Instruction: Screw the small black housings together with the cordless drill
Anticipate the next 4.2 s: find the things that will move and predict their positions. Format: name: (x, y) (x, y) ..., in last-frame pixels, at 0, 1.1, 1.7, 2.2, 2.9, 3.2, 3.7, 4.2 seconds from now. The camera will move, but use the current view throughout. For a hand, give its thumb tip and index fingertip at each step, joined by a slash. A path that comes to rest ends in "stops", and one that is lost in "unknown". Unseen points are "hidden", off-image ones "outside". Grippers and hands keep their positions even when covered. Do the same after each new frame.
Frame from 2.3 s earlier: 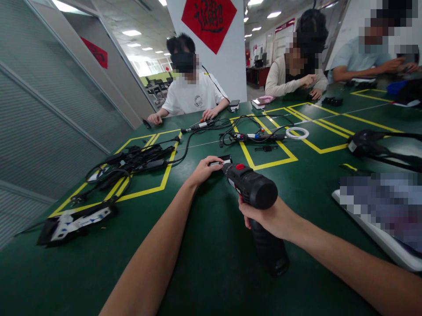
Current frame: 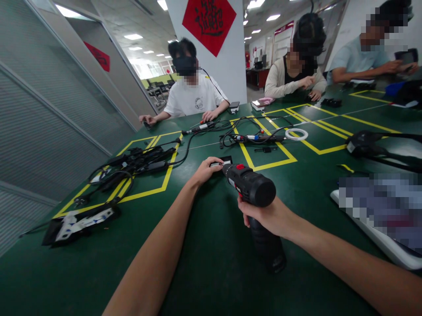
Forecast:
right hand: (238, 210)/(234, 195) (239, 211)/(233, 188) (239, 211)/(233, 188) (239, 211)/(233, 190) (238, 209)/(234, 196) (238, 209)/(236, 198) (244, 207)/(242, 208) (245, 204)/(243, 204)

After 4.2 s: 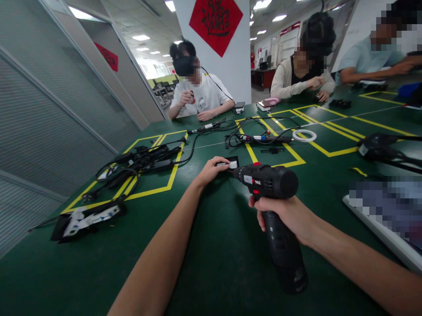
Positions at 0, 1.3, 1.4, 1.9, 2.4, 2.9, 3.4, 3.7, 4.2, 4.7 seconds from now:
black and red cordless drill: (273, 205) (269, 209) (267, 210) stops
right hand: (254, 206)/(251, 205) (247, 212)/(247, 211) (247, 214)/(246, 213) (247, 216)/(243, 198) (248, 216)/(242, 199) (249, 218)/(243, 197) stops

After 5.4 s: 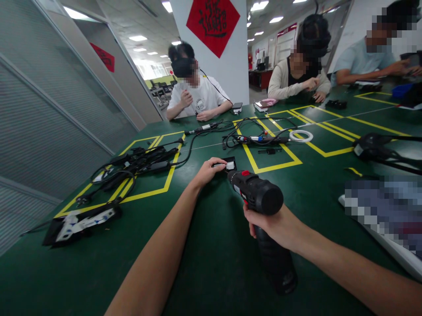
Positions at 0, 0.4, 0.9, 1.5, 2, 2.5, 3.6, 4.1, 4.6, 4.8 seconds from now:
right hand: (244, 218)/(239, 199) (244, 218)/(239, 197) (243, 218)/(238, 196) (244, 219)/(238, 199) (244, 219)/(239, 202) (243, 218)/(240, 204) (243, 218)/(243, 214) (244, 217)/(243, 215) (243, 217)/(239, 206) (244, 219)/(239, 208)

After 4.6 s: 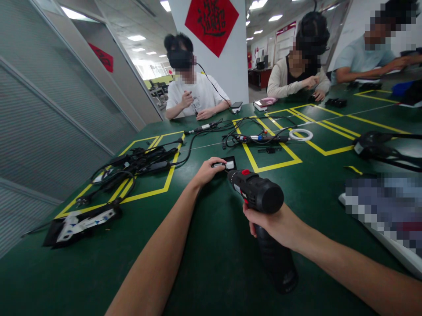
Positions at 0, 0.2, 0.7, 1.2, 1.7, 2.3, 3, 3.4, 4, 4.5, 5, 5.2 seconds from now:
right hand: (243, 217)/(239, 205) (244, 218)/(239, 207) (244, 218)/(241, 212) (245, 217)/(244, 211) (246, 218)/(242, 215) (246, 218)/(242, 214) (246, 217)/(242, 214) (246, 217)/(242, 212) (246, 218)/(242, 214) (245, 218)/(240, 209) stops

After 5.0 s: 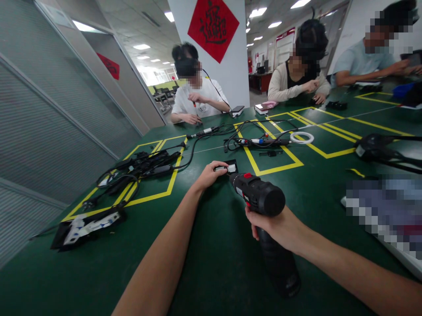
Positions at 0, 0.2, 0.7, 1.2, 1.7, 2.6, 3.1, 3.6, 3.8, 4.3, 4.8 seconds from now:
black and red cordless drill: (266, 215) (267, 215) (266, 215) (267, 215) (267, 215) (267, 215) (241, 235) (238, 237) (237, 235) (248, 244) (248, 244)
right hand: (248, 221)/(243, 211) (247, 220)/(244, 214) (247, 220)/(244, 215) (247, 219)/(241, 201) (248, 220)/(244, 214) (244, 218)/(242, 214) (244, 256)/(240, 200) (243, 263)/(235, 207) (240, 257)/(234, 206) (232, 171)/(235, 146) (250, 164)/(242, 164)

